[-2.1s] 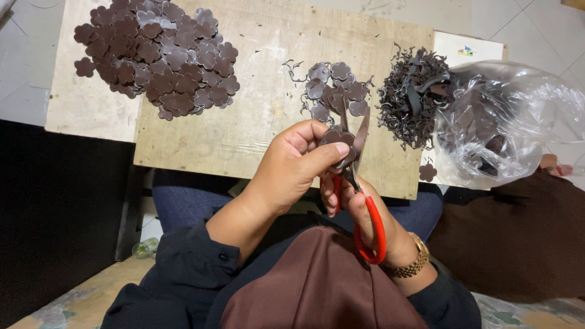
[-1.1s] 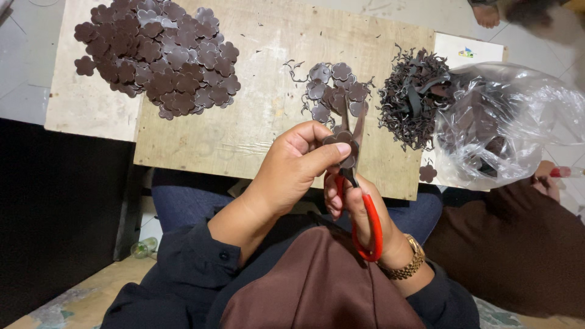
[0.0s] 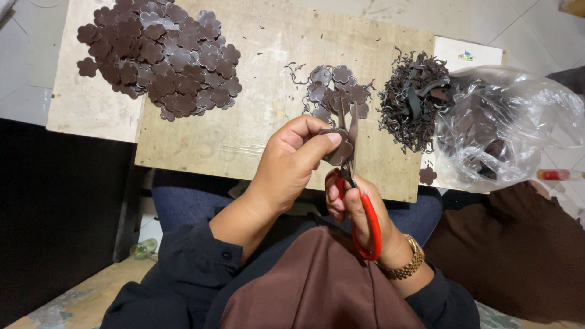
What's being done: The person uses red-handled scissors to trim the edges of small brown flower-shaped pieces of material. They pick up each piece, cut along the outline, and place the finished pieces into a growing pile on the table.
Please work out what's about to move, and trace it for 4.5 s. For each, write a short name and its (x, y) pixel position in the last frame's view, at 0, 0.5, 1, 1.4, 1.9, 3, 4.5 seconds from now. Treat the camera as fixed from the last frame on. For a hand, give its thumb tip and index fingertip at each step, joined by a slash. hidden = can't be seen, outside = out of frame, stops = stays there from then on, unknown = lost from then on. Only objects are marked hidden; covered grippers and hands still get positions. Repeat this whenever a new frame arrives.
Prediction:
brown flower-shaped piece: (336, 146) (329, 144) (323, 142) (316, 139) (317, 139) (316, 133) (320, 138)
left hand: (334, 137)/(335, 138) (329, 137)/(330, 139) (325, 134)/(325, 136) (324, 132)/(323, 133) (326, 137)/(325, 135) (324, 136)/(322, 130) (325, 147)/(316, 118)

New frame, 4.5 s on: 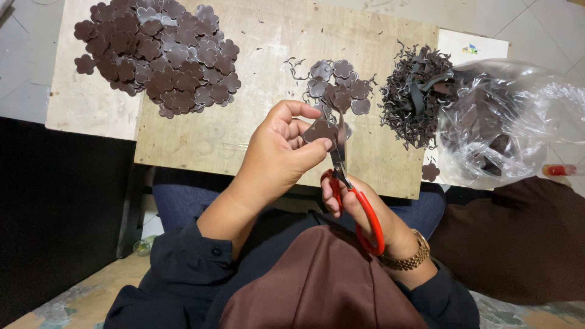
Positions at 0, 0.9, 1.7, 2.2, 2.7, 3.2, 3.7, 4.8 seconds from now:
brown flower-shaped piece: (321, 134) (320, 130) (322, 132) (323, 133) (326, 137) (332, 144) stops
left hand: (326, 143)/(317, 114) (325, 138)/(315, 108) (326, 139)/(314, 110) (327, 138)/(319, 124) (330, 142)/(322, 132) (334, 148)/(327, 141) (337, 148)/(334, 145) (336, 144)/(332, 144)

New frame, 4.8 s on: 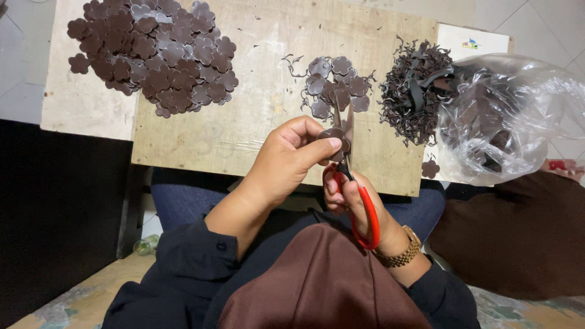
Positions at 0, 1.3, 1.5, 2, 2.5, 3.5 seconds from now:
red-handled scissors: (345, 168) (336, 168) (335, 168) (332, 170) (334, 168) (343, 158)
brown flower-shaped piece: (333, 145) (316, 139) (311, 138) stops
left hand: (334, 141)/(330, 142) (320, 135)/(319, 135) (317, 133)/(318, 134) (319, 133)/(321, 133) (322, 134)/(322, 136) (317, 134)/(318, 133)
right hand: (353, 182)/(333, 192) (344, 185)/(330, 198) (340, 185)/(330, 198) (341, 187)/(323, 197) (339, 186)/(323, 194) (345, 171)/(331, 186)

